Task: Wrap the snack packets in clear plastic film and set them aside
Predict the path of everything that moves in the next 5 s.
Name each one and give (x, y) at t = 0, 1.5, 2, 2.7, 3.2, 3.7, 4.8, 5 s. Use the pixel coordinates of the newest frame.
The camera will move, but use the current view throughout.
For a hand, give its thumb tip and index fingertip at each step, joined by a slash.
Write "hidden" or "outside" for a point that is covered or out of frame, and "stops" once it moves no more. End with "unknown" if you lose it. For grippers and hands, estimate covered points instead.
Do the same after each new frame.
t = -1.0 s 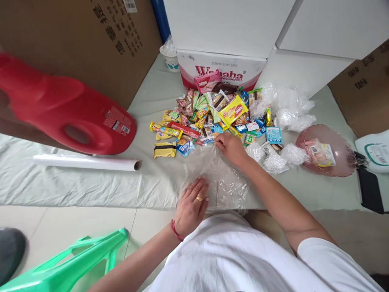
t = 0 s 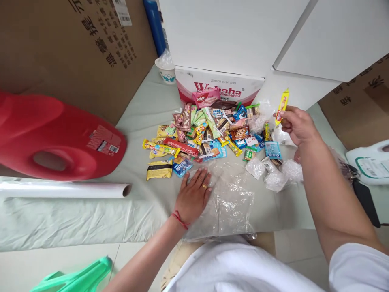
yellow Nabati wafer packet: (283, 107) (223, 192) (223, 192) (223, 192) (214, 193) (224, 172) (212, 195) (222, 198)
green-edged beige snack packet: (253, 110) (253, 110) (245, 137) (229, 188) (217, 192) (229, 184) (214, 192) (223, 194)
left hand: (210, 188)/(213, 174) (201, 185)/(203, 169) (201, 184)/(202, 171) (201, 184)/(202, 171) (201, 184)/(202, 171) (202, 184)/(202, 170) (196, 183)/(199, 171) (196, 201)/(201, 185)
right hand: (278, 113)/(274, 111) (255, 128)/(250, 128) unknown

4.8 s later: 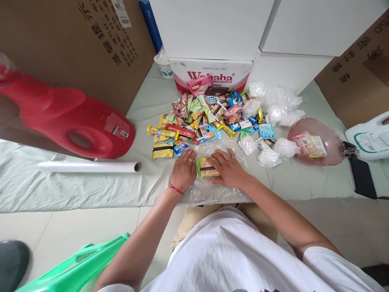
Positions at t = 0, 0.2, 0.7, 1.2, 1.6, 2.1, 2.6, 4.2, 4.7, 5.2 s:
clear plastic film sheet: (216, 177) (215, 176) (222, 174) (215, 172) (218, 171) (216, 171) (215, 164) (211, 162) (207, 162) (215, 160)
yellow Nabati wafer packet: (208, 170) (216, 170) (216, 170) (216, 170) (217, 170) (215, 170) (216, 170) (208, 157) (207, 157) (217, 154)
green-edged beige snack packet: (209, 167) (215, 167) (215, 167) (215, 167) (216, 166) (215, 167) (215, 166) (209, 163) (208, 163) (219, 160)
left hand: (194, 161)/(197, 152) (192, 173)/(196, 160) (200, 193)/(214, 184) (165, 175)/(172, 178) (205, 189)/(227, 189) (191, 179)/(190, 183) (186, 170)/(184, 180) (182, 163)/(185, 161) (189, 162)/(181, 152) (219, 160)/(215, 150)
right hand: (211, 180)/(207, 160) (229, 201)/(225, 173) (244, 197)/(238, 191) (249, 189)/(242, 189) (246, 182)/(242, 182) (246, 171)/(243, 172) (242, 157)/(243, 160) (195, 177)/(190, 172) (225, 156)/(212, 143) (228, 160)/(226, 161)

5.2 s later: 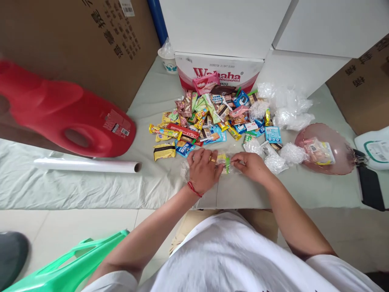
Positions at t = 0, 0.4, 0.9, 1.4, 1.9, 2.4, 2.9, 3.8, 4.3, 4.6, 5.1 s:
clear plastic film sheet: (219, 164) (219, 163) (211, 163) (209, 165) (204, 171) (214, 161) (209, 165) (232, 176) (247, 176) (363, 149) (332, 148)
yellow Nabati wafer packet: (221, 157) (223, 166) (210, 160) (209, 161) (205, 166) (213, 160) (209, 163) (232, 176) (247, 176) (363, 149) (332, 148)
green-edged beige snack packet: (223, 164) (225, 160) (213, 163) (210, 165) (205, 172) (215, 162) (209, 166) hidden hidden hidden hidden
left hand: (223, 164)/(220, 154) (218, 168)/(226, 166) (223, 182)/(230, 171) (222, 180)/(229, 172) (189, 176)/(186, 174) (212, 167)/(215, 171) (223, 184)/(222, 165) (230, 165)/(230, 165) (248, 169)/(241, 162) (228, 176)/(226, 175) (212, 187)/(214, 185)
right hand: (232, 164)/(230, 165) (230, 154)/(228, 156) (230, 155)/(234, 157) (226, 155)/(225, 157) (206, 180)/(205, 166) (213, 180)/(205, 168) (243, 178)/(237, 175) (232, 166)/(232, 158) (251, 177)/(245, 169) (362, 147)/(360, 142) (345, 143)/(341, 142)

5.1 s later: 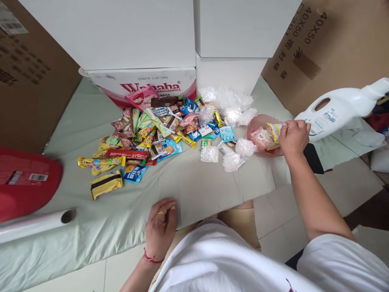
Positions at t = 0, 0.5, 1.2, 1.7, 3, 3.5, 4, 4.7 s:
clear plastic film sheet: (209, 153) (205, 155) (188, 176) (190, 181) (174, 185) (174, 190) (175, 193) (189, 179)
left hand: (172, 206)/(176, 203) (173, 207)/(177, 203) (191, 185)/(190, 187) (175, 179)/(178, 186) (140, 175)/(153, 188) (140, 173)/(159, 190) (148, 171)/(171, 185) (190, 190)/(190, 193)
right hand: (281, 127)/(280, 127) (206, 157)/(204, 157) (194, 179)/(195, 178) (204, 176)/(205, 177) (199, 180)/(196, 182) (178, 202)/(178, 189) (182, 190)/(182, 179) (199, 171)/(199, 166)

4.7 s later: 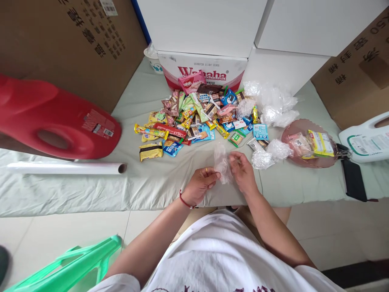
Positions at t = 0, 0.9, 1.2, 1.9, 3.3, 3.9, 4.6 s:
clear plastic film sheet: (222, 165) (224, 170) (223, 164) (237, 162) (222, 169) (218, 156) (225, 157)
crumpled plastic film wad: (262, 159) (271, 171) hidden hidden hidden hidden hidden
left hand: (223, 174)/(220, 178) (215, 169)/(211, 173) (206, 161)/(201, 169) (231, 169)/(225, 180) (198, 149)/(196, 152) (224, 167)/(219, 169) (234, 171)/(232, 168)
right hand: (232, 159)/(231, 156) (239, 161)/(239, 159) (237, 155)/(238, 163) (259, 165)/(258, 169) (260, 164)/(251, 159) (239, 175)/(233, 172) (234, 178)/(231, 174)

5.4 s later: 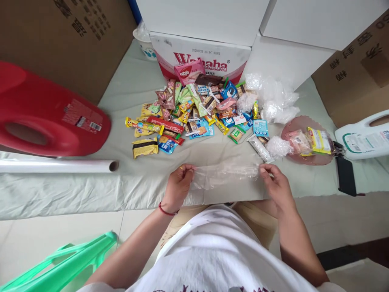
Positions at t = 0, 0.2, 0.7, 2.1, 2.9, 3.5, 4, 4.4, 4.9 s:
clear plastic film sheet: (225, 174) (227, 174) (219, 182) (216, 174) (205, 175) (218, 173) (213, 175) (211, 177) (206, 182)
brown and white snack packet: (193, 127) (193, 127) (193, 127) (193, 127) (193, 127) (193, 127) (196, 128) (194, 125) (204, 164)
left hand: (196, 170)/(197, 171) (204, 175)/(206, 175) (215, 169)/(213, 165) (202, 158)/(204, 144) (186, 164)/(196, 153) (203, 166)/(210, 158) (203, 167)/(210, 157) (203, 167)/(209, 157) (191, 164)/(200, 149)
right hand: (262, 169)/(260, 168) (237, 176)/(240, 163) (220, 167)/(218, 171) (232, 151)/(229, 153) (234, 130)/(231, 130) (202, 111)/(205, 105) (202, 135)/(197, 123) (195, 134)/(199, 126) (211, 175)/(203, 162)

